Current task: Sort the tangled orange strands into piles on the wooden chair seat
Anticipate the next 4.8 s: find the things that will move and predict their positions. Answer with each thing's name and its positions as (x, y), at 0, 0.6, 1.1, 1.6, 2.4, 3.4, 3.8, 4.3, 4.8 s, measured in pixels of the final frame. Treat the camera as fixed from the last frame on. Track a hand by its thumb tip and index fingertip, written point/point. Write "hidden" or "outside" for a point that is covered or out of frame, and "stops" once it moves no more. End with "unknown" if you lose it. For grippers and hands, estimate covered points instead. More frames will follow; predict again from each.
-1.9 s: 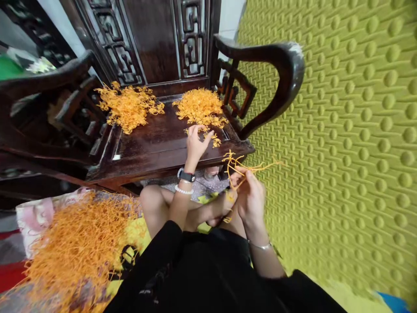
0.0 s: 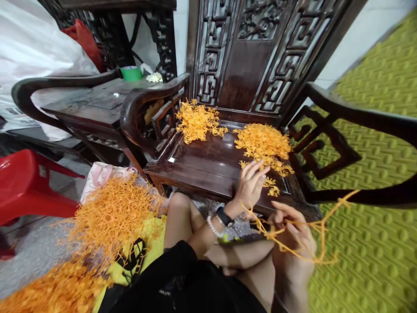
bare branched orange stem: (293, 233) (102, 213) hidden hidden hidden hidden hidden hidden hidden
tangled clump of orange sprigs: (197, 121) (197, 121) (197, 121) (197, 124) (202, 115) (198, 94) (196, 119) (195, 127) (202, 119)
orange flowering sprig: hidden hidden hidden (208, 142) (217, 129) (227, 57) (206, 47) hidden hidden
left hand: (259, 176)/(268, 170) (111, 207)/(127, 211) (119, 200)/(112, 194) (200, 140)/(210, 135) (208, 112)/(209, 107) (197, 99)/(195, 75) (181, 126)/(186, 94) (179, 134)/(179, 120) (201, 117)/(184, 113)
right hand: (285, 218)/(273, 204) (189, 212)/(185, 199) (211, 146)/(212, 138) (201, 149)/(203, 147) (218, 133)/(215, 131) (255, 7)/(264, 18) outside unknown

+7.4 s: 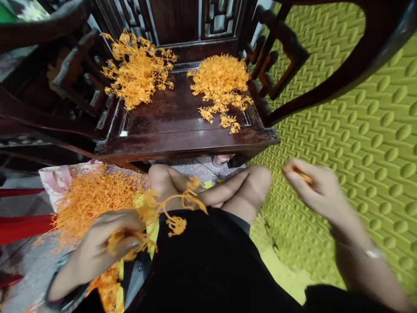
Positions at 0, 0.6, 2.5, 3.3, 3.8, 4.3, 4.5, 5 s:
orange flowering sprig: (160, 216) (195, 193) (214, 203) (213, 208) (214, 222) (213, 214) (208, 211) (203, 194)
left hand: (141, 236)/(140, 239) (199, 205)/(199, 205) (217, 197)/(218, 212) (218, 192)/(211, 208) (235, 217)/(221, 235) (211, 200)/(203, 220) (207, 189)/(208, 201) (193, 178)/(199, 185)
right hand: (271, 160)/(278, 166) (243, 117)/(244, 104) (267, 107)/(260, 117) (225, 158)/(228, 184) (316, 138)/(295, 182) unknown

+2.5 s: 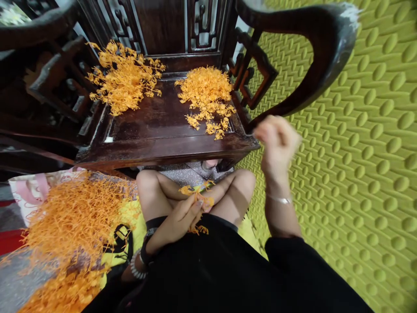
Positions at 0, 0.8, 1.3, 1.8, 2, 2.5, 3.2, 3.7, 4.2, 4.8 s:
orange flowering sprig: (197, 207) (196, 212) (194, 225) (195, 217) (191, 215) (186, 199) (198, 202) (189, 207) (188, 203) (190, 206)
left hand: (200, 200)/(201, 215) (202, 196)/(196, 211) (214, 219)/(202, 237) (193, 204)/(186, 224) (190, 193)/(191, 205) (177, 183)/(183, 189) (171, 172)/(179, 174) (185, 184)/(183, 198) (181, 186)/(182, 200) (192, 205)/(187, 222)
right hand: (242, 116)/(237, 125) (207, 163)/(211, 188) (278, 145)/(264, 184) unknown

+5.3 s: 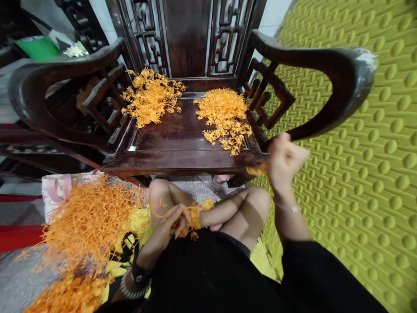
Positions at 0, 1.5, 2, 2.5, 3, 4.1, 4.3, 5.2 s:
orange flowering sprig: (189, 217) (180, 179) (194, 183) (192, 187) (174, 181) (207, 100) (219, 112) (202, 123)
left hand: (182, 205)/(186, 220) (184, 168)/(189, 181) (211, 172)/(212, 186) (202, 179)/(205, 195) (171, 171)/(182, 182) (219, 100)/(228, 86) (244, 116)/(245, 108) (228, 124)/(232, 120)
right hand: (268, 123)/(264, 147) (241, 97)/(237, 124) (211, 131)/(216, 159) (208, 122)/(216, 154) (223, 117)/(229, 125) (242, 104)/(237, 113) (245, 107)/(239, 117) (293, 135)/(278, 148)

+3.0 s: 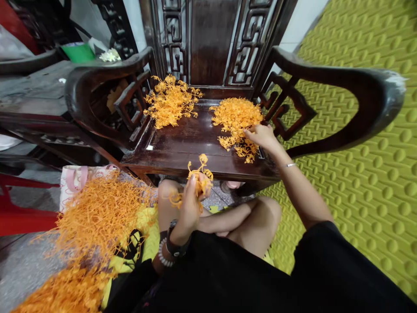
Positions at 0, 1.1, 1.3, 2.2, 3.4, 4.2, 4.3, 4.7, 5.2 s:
orange flowering sprig: (197, 183) (230, 109) (244, 122) (225, 131) (52, 290) (192, 233) (194, 233) (184, 219) (196, 203)
short orange stem piece: hidden hidden hidden (296, 167) (106, 214) hidden hidden hidden hidden
left hand: (196, 173)/(203, 185) (242, 110)/(251, 98) (268, 127)/(268, 119) (252, 133)/(255, 130) (3, 281)/(37, 278) (203, 217)/(199, 238) (205, 219)/(200, 241) (182, 198)/(179, 221) (176, 168)/(177, 191)
right hand: (241, 126)/(246, 135) (265, 115)/(257, 123) (272, 119)/(262, 128) (323, 150)/(304, 160) (96, 219)/(98, 211) (219, 177)/(215, 203) (229, 177)/(222, 204) (248, 119)/(258, 131) (213, 190)/(190, 189)

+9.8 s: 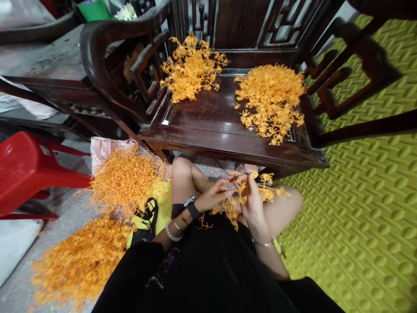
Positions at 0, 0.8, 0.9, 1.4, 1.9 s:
orange flowering sprig: (240, 197) (244, 203) (245, 203) (256, 227) (227, 215)
left hand: (233, 192)/(233, 187) (230, 202)/(223, 215) (232, 204)/(223, 217) (236, 223)/(221, 235) (209, 194)/(203, 212)
right hand: (249, 173)/(235, 181) (274, 167)/(264, 189) (282, 169)/(266, 190) (369, 193)/(313, 217) (343, 115)/(320, 144)

